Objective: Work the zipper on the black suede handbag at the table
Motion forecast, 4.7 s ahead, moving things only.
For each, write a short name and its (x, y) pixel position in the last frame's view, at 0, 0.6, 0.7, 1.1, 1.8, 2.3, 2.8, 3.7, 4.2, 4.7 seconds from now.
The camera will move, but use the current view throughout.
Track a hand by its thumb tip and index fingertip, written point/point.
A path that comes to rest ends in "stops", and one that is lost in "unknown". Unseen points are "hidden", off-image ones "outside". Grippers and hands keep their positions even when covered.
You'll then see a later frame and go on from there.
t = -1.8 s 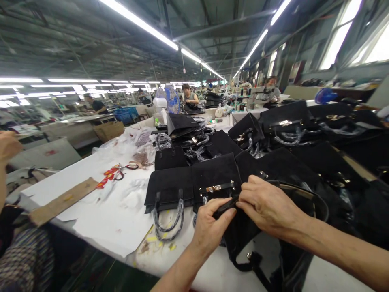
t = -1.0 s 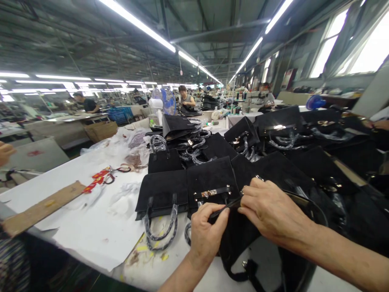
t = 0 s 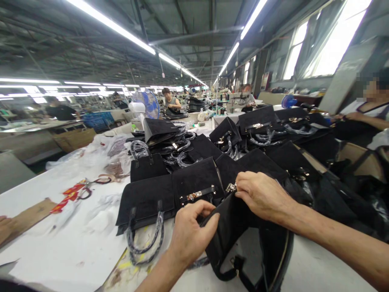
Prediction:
black suede handbag: (250, 224) (253, 221) (252, 221) (251, 220) (253, 222) (254, 222) (252, 216) (263, 218) (256, 226) (275, 239)
left hand: (217, 214)/(218, 215) (221, 206)/(219, 216) (222, 206)/(219, 216) (223, 208)/(233, 212) (238, 194)/(235, 201) (248, 195)/(252, 195) (250, 186)/(246, 193) (249, 190)/(249, 196) (243, 188)/(244, 193) (231, 200)/(232, 201)
right hand: (237, 191)/(241, 196) (253, 187)/(257, 193) (253, 187)/(256, 193) (253, 185)/(256, 193) (262, 191)/(268, 196) (264, 188)/(268, 194) (262, 190)/(266, 192) unknown

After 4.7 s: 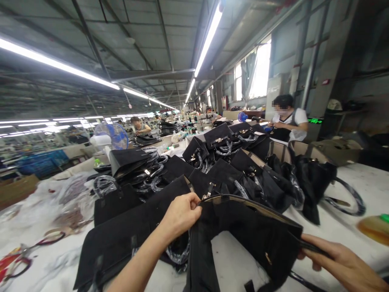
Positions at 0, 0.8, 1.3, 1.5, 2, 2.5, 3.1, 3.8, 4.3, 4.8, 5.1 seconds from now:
black suede handbag: (237, 231) (243, 224) (244, 223) (244, 221) (241, 216) stops
left hand: (199, 209)/(200, 210) (245, 210)/(242, 208) (241, 198)/(238, 201) (240, 195)/(237, 196) (237, 189)/(233, 192) (236, 187)/(232, 190) (245, 193)/(243, 195) (244, 191)/(240, 194) (242, 192)/(235, 192) (230, 191)/(227, 193) (227, 188)/(225, 192)
right hand: (307, 250)/(293, 241) (312, 261)/(300, 218) (272, 208)/(277, 203) (270, 201)/(274, 201) (264, 193)/(265, 196) (262, 190)/(260, 192) (255, 192)/(253, 191) (254, 189)/(256, 195) (249, 187)/(252, 193) stops

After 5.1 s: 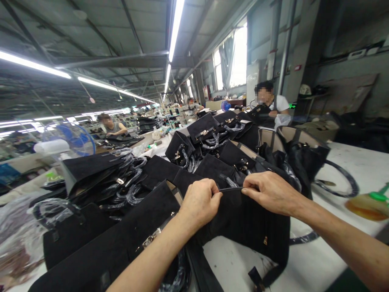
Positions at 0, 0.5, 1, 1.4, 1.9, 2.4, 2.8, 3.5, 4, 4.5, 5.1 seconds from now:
black suede handbag: (239, 228) (239, 226) (250, 221) (249, 229) (255, 234) (256, 235) (253, 234) (252, 234) (249, 235) (244, 234) (243, 231)
left hand: (219, 194)/(217, 199) (218, 197)/(216, 200) (249, 214)/(239, 211) (223, 200)/(217, 187) (217, 208)/(224, 198) (226, 200)/(224, 203) (225, 197)/(222, 201) (225, 210)/(217, 195) (218, 205)/(214, 202) (222, 206)/(218, 204) (223, 201)/(221, 204)
right hand: (244, 189)/(251, 196) (236, 196)/(244, 202) unknown

